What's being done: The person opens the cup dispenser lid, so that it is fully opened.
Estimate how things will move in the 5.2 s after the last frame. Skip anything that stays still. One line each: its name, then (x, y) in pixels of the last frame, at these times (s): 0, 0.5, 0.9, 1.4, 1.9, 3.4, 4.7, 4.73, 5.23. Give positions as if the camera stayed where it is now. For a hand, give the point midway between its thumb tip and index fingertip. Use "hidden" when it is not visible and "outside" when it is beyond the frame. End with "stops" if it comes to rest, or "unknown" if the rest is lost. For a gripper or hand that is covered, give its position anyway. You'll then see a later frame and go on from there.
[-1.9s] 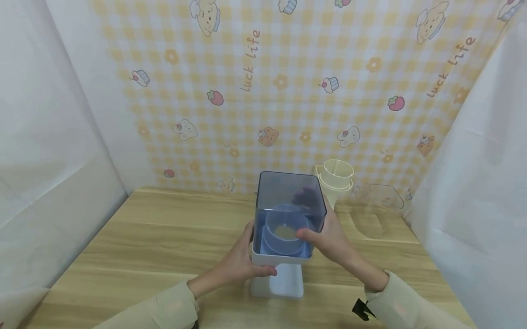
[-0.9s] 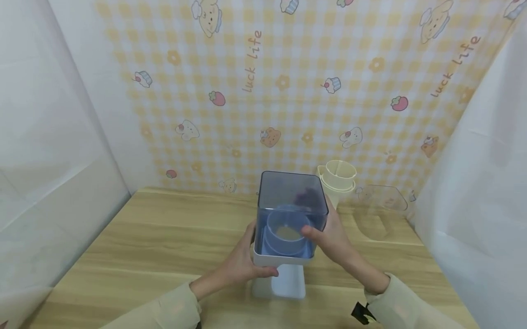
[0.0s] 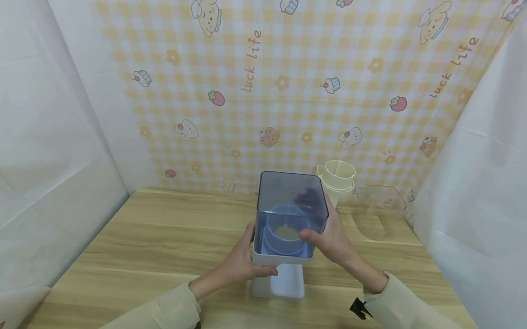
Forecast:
smoky transparent square dispenser lid: (290, 213) (290, 213) (286, 214) (291, 211) (288, 213) (254, 188) (253, 199) stops
right hand: (301, 207) (300, 206) (299, 212) (301, 207) (300, 210) (262, 180) (262, 193) stops

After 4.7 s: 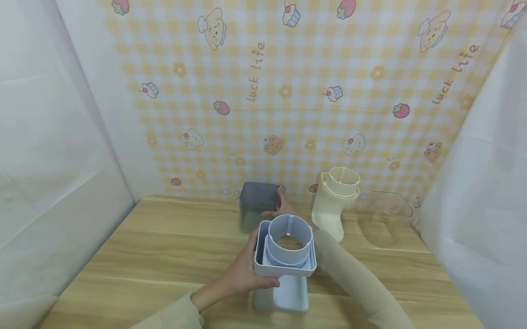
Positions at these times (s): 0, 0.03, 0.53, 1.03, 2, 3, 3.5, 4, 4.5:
light blue cup dispenser base: (285, 265) (285, 265) (285, 265) (286, 265) (287, 265) (245, 251) (206, 217) (195, 197) (192, 194)
left hand: (271, 256) (271, 256) (271, 255) (271, 255) (254, 301) (211, 220) (177, 187) (164, 169) (163, 167)
right hand: (267, 200) (266, 201) (268, 203) (281, 199) (282, 204) (263, 214) (220, 180) (207, 165) (202, 164)

